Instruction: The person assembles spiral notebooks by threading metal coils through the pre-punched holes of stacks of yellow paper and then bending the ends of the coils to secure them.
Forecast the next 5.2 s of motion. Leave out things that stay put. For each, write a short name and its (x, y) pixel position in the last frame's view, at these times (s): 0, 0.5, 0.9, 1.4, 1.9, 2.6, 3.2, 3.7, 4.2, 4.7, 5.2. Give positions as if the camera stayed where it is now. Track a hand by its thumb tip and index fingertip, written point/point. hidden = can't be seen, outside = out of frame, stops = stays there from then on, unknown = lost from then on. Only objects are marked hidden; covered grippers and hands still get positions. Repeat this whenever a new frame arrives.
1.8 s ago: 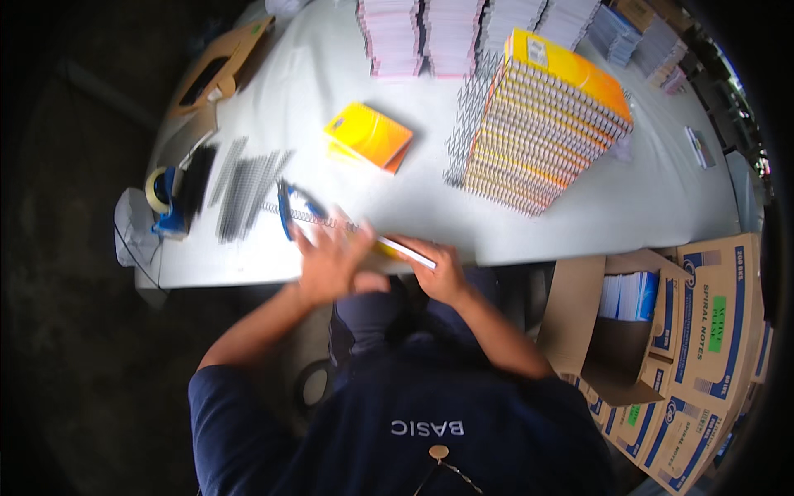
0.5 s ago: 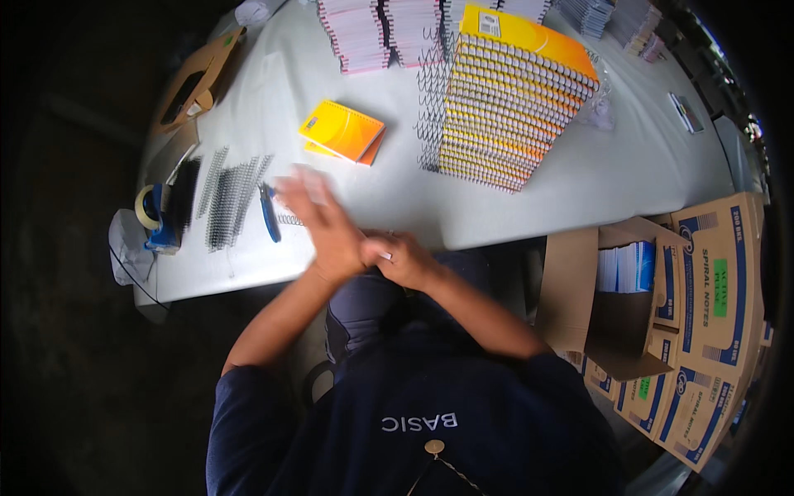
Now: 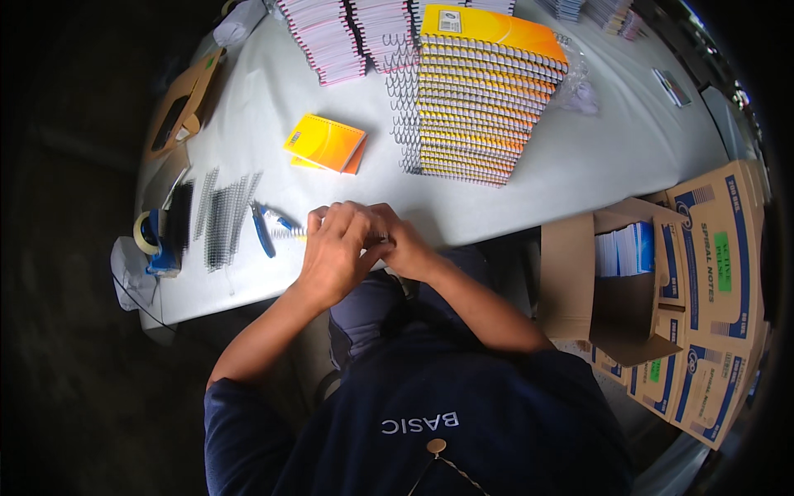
yellow-orange notebook: (347, 238) (344, 232) (518, 40) (507, 4) (486, 17) (497, 28) stops
black metal spiral coil: (325, 234) (325, 228) (480, 43) (470, 14) outside (474, 8) stops
left hand: (382, 243)/(381, 221) (377, 244)/(379, 227) (408, 68)/outside (545, 17)/outside (414, 2)/(403, 28) (375, 1)/(374, 21) (366, 47)/(409, 54) (367, 57)/(399, 52) (366, 65)/(400, 59) (356, 109)/(393, 111) (367, 132)/(395, 130)
right hand: (363, 243)/(361, 214) (365, 240)/(364, 214) (561, 85)/(575, 48) (575, 44)/(561, 26) (535, 39)/(545, 43) (564, 40)/(563, 53) (559, 105)/(540, 99) (565, 45)/(506, 39) (571, 58)/(501, 59) (534, 94)/(494, 108) (517, 89)/(487, 111)

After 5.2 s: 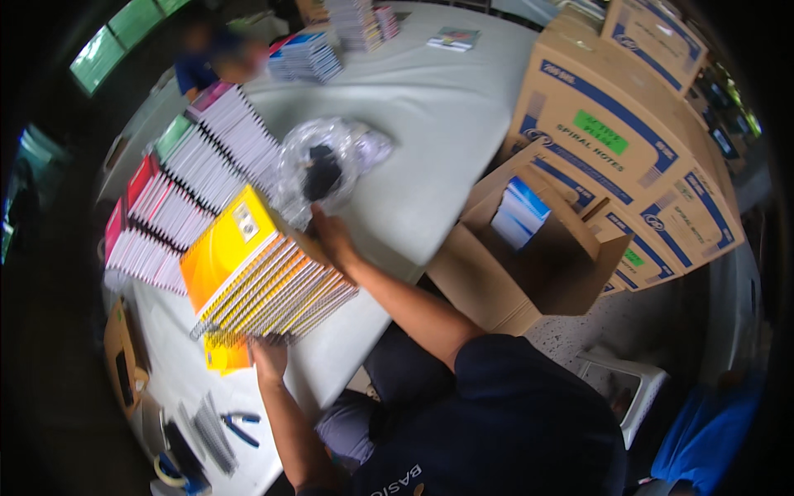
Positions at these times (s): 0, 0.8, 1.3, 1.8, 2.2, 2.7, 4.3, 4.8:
yellow-orange notebook: (227, 353) (227, 353) (227, 353) (239, 369) (285, 377) (289, 387) (295, 393) (303, 412)
black metal spiral coil: hidden hidden hidden hidden hidden (204, 433) (244, 419) (265, 434)
left hand: (245, 326)/(264, 304) (216, 345)/(235, 304) (196, 298)/(199, 290) (268, 387)/(258, 366) (217, 419)/(205, 419) (209, 429)/(205, 432) (274, 412)/(252, 400) (330, 431)/(270, 417)
right hand: (312, 205)/(309, 238) (353, 228)/(335, 176) (288, 233)/(280, 181) (320, 370)/(308, 366) (304, 370)/(288, 361) (296, 381)/(280, 369) (309, 390)/(291, 385) (319, 401)/(294, 408)

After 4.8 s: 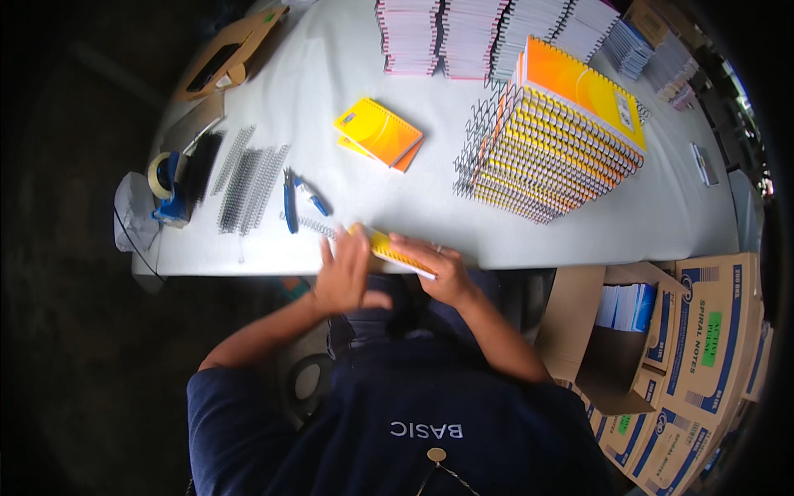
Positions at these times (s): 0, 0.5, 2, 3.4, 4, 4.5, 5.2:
yellow-orange notebook: (395, 252) (382, 262) (358, 260) (359, 226) (360, 226) (361, 224) (468, 211)
black metal spiral coil: (325, 231) (331, 244) (338, 256) (357, 220) (355, 215) (358, 215) (462, 189)
left hand: (385, 289)/(351, 223) (376, 260)/(312, 197) (386, 165)/(378, 123) (404, 272)/(395, 227) (393, 235)/(392, 223) (393, 235)/(395, 222) (423, 194)/(417, 156)
right hand: (413, 258)/(394, 241) (403, 265)/(386, 247) (358, 273)/(360, 266) (379, 242)/(374, 227) (375, 240)/(370, 231) (378, 237)/(375, 232) (517, 220)/(519, 186)

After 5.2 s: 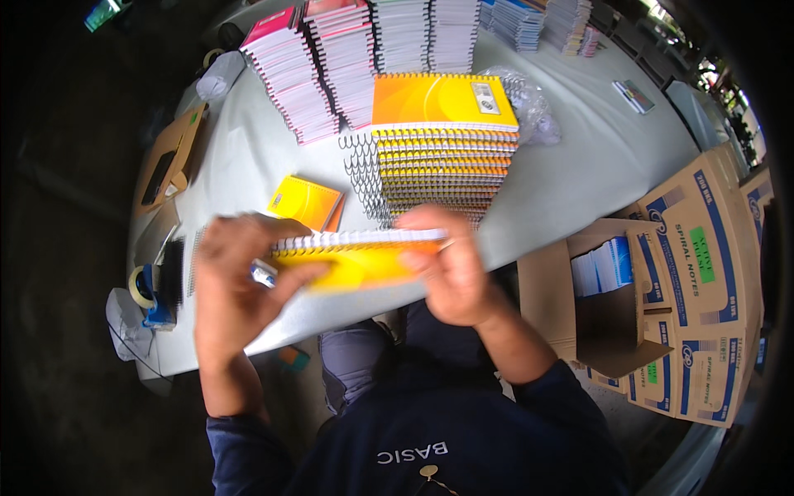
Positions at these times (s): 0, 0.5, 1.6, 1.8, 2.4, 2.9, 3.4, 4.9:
yellow-orange notebook: (357, 260) (446, 90) (444, 97) stops
black metal spiral coil: (341, 246) (434, 114) (431, 123) stops
yellow-orange notebook: (305, 202) (305, 202) (290, 215) (290, 212) (346, 259) (342, 271) (343, 269) (331, 309)
black metal spiral coil: hidden hidden hidden hidden hidden (225, 260) (276, 274) (274, 296)
left hand: (318, 259)/(298, 234) (371, 109)/(363, 102) (314, 253)/(309, 224) (317, 241)/(309, 213) (353, 292)/(344, 267) (236, 265)/(227, 262) (295, 273)/(297, 284) (289, 299)/(240, 268)
right hand: (402, 252)/(388, 224) (526, 122)/(522, 87) (371, 254)/(361, 247) (374, 257)/(364, 249) (364, 261)/(355, 250) (358, 275)/(344, 262) (361, 272)/(347, 257) (350, 309)/(333, 296)

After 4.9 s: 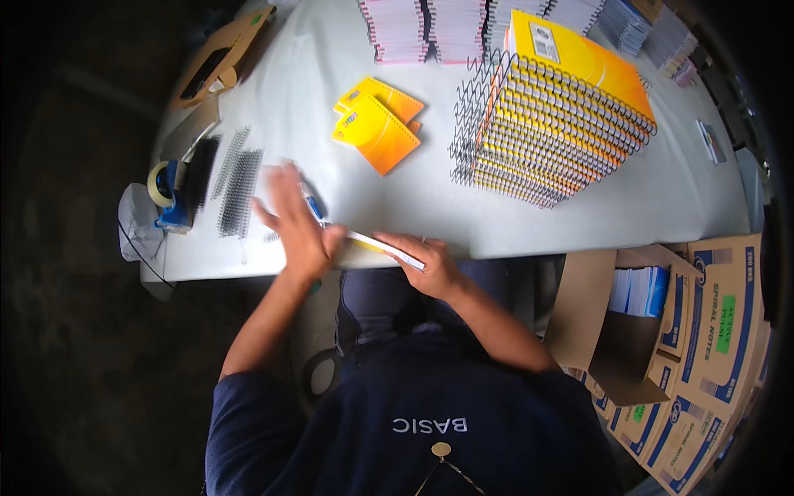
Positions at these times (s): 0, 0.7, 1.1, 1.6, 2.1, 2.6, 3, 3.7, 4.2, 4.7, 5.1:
yellow-orange notebook: (378, 248) (387, 231) (390, 231) (390, 240) (396, 256) (386, 262) (391, 249) (386, 234) (387, 229) (381, 233) (378, 230)
black metal spiral coil: (316, 218) (311, 198) (313, 197) (316, 208) (336, 228) (335, 235) (359, 230) (361, 221) stops
left hand: (334, 225)/(284, 180) (343, 176)/(340, 191) (345, 196)/(332, 201) (361, 220)/(312, 169) (386, 307)/(367, 253) (402, 292)/(360, 215) (413, 312)/(394, 249) (431, 248)/(396, 197) (402, 249)/(406, 220) (406, 241)/(413, 221) (407, 241)/(412, 228)
right hand: (395, 252)/(381, 234) (401, 233)/(393, 217) (402, 234)/(394, 218) (403, 242)/(391, 222) (402, 254)/(386, 236) (395, 262)/(381, 237) (393, 256)/(397, 200) (392, 247)/(376, 230) (390, 244)/(380, 232) (385, 242)/(377, 230) (389, 238)/(383, 225)

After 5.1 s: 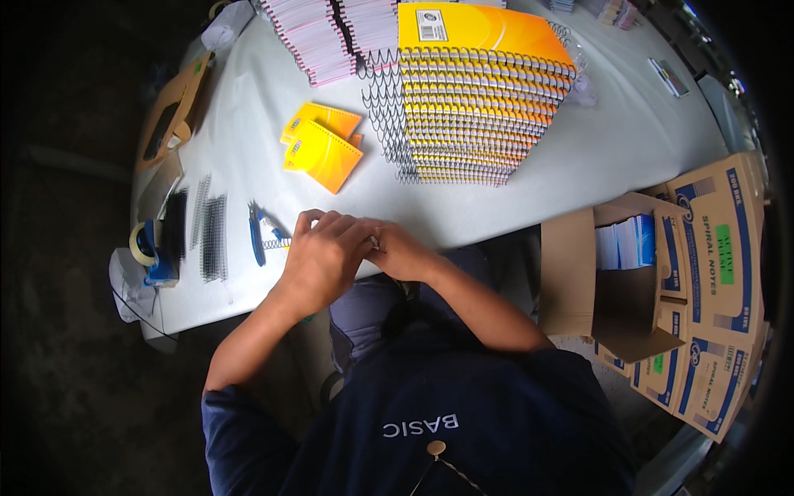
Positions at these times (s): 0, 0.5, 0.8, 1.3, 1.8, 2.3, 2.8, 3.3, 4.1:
yellow-orange notebook: (335, 246) (574, 2) outside (475, 10) (241, 249) hidden hidden hidden hidden
black metal spiral coil: (320, 243) (622, 2) outside outside hidden hidden hidden hidden hidden
left hand: (368, 249)/(369, 236) (452, 106)/outside outside (398, 3)/(382, 10) (400, 406)/(394, 392) (347, 417)/(347, 418) (333, 450)/(345, 462) (327, 459)/(335, 461) (328, 475)/(332, 476)
right hand: (356, 250)/(348, 238) (629, 132)/(624, 72) (590, 25)/(611, 21) (556, 36)/(551, 30) (317, 365)/(318, 390) (356, 323)/(354, 343) (385, 270)/(378, 280) (399, 258)/(396, 259) (400, 262)/(398, 261)

